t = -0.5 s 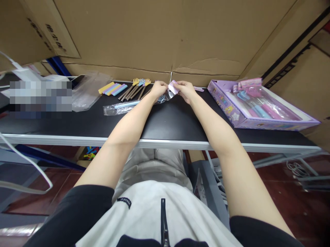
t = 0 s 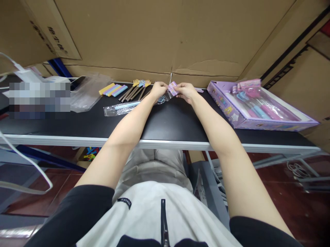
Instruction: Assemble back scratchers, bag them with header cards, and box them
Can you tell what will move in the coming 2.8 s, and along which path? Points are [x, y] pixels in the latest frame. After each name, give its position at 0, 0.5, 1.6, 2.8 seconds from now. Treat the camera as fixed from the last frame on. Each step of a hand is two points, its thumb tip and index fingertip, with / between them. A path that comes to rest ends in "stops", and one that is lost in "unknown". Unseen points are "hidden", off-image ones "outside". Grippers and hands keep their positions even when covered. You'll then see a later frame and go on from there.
left hand: [166, 88]/[168, 89] [167, 88]/[169, 89] [171, 102]/[170, 90] [171, 101]/[169, 90]

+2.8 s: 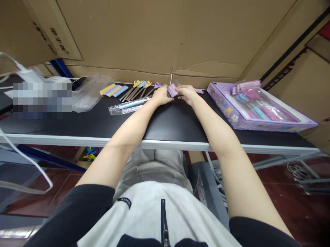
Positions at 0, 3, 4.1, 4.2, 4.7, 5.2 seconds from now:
purple header card: [173, 90] [128, 60] [127, 75] [127, 73] [128, 75] [128, 71]
blue back scratcher in clear bag: [141, 104] [155, 82] [156, 83] [156, 83] [157, 82] [155, 86]
left hand: [171, 101]/[169, 90] [153, 76]/[156, 75] [140, 77]/[141, 79] [140, 76]/[141, 78] [140, 79]/[142, 77] [140, 80]/[141, 77]
right hand: [172, 90]/[176, 88] [163, 94]/[168, 94] [176, 87]/[178, 86] [175, 86]/[179, 85] [176, 86]/[179, 86] [164, 96]/[165, 82]

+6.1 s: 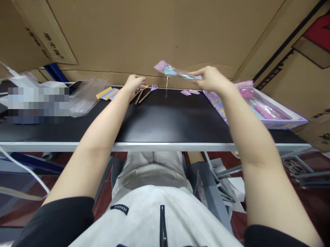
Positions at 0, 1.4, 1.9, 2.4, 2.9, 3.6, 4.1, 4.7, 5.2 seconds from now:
purple header card: [161, 67] hidden [235, 86] stops
blue back scratcher in clear bag: [187, 75] hidden [254, 103] stops
purple claw on telescopic metal rod: [147, 94] [147, 94] [147, 94] [147, 94] [147, 94] [153, 94] [156, 100] stops
left hand: [144, 78]/[145, 79] [138, 94]/[138, 94] [140, 98]/[140, 97] [142, 99]/[142, 95] [144, 98]/[142, 96] [146, 96]/[145, 95] [148, 95]/[148, 95] [122, 92]/[113, 89] [122, 94]/[111, 91]

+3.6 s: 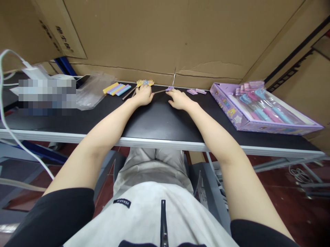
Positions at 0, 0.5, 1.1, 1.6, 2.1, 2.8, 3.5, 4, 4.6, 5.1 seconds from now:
purple claw on telescopic metal rod: [161, 91] [163, 97] [163, 97] [163, 97] [162, 97] [163, 98] [162, 98] [164, 93] [165, 89] [168, 87]
purple handle grip: [119, 89] [119, 89] hidden hidden [123, 85] [122, 84] [125, 82] [133, 84] [145, 87] [147, 85]
left hand: [152, 94]/[151, 92] [154, 92]/[154, 93] [128, 89]/[120, 85] [129, 90]/[118, 87] [128, 89]/[116, 86] [122, 86]/[115, 87] [129, 87]/[122, 83] [133, 87]/[132, 84] [140, 90]/[142, 87] [144, 87]/[145, 85]
right hand: [170, 101]/[165, 93] [171, 99]/[169, 98] [171, 98]/[168, 97] [171, 98]/[169, 97] [171, 98]/[168, 97] [171, 98]/[168, 98] [171, 98]/[168, 98] [173, 96]/[170, 95] [174, 93]/[171, 92] [177, 90]/[175, 93]

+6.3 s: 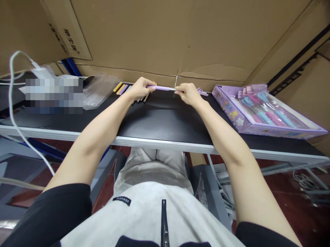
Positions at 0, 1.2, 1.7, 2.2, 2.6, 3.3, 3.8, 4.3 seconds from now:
purple claw on telescopic metal rod: [171, 89] [172, 95] [171, 96] [172, 97] [172, 97] [172, 96] [175, 92] [178, 87]
purple handle grip: [160, 88] [169, 103] [171, 106] [171, 106] [171, 106] [169, 104] [167, 100] [168, 93]
left hand: [155, 90]/[156, 90] [168, 106]/[166, 108] [170, 103]/[168, 107] [159, 100]/[160, 96] [159, 101]/[160, 97] [170, 106]/[171, 105] [164, 102]/[169, 102] [166, 95]/[166, 96]
right hand: [175, 92]/[174, 97] [173, 96]/[166, 95] [174, 97]/[166, 94] [183, 99]/[181, 96] [181, 100]/[179, 98] [182, 100]/[179, 98] [178, 90]/[177, 93] [179, 77]/[177, 85]

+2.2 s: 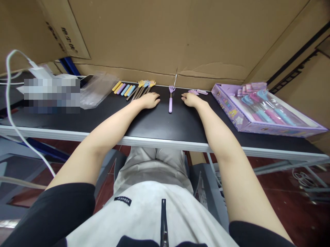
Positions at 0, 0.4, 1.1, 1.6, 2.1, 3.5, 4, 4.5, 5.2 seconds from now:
purple claw on telescopic metal rod: [171, 95] [171, 95] [171, 95] [175, 90] [178, 86] [175, 75] [176, 75] [171, 79] [179, 75]
purple handle grip: [171, 105] [171, 105] [169, 103] [166, 99] [167, 92] [146, 80] [147, 80] [158, 84] [137, 79]
left hand: [158, 99]/[159, 95] [158, 100]/[159, 96] [170, 105]/[171, 104] [163, 101]/[168, 101] [165, 94]/[165, 95] unknown
right hand: [182, 98]/[180, 95] [181, 99]/[179, 97] [181, 99]/[179, 97] [177, 89]/[177, 92] [178, 76]/[176, 84] [206, 60]/[199, 72] [207, 58]/[199, 73] [179, 66]/[179, 78] [219, 69]/[213, 74]

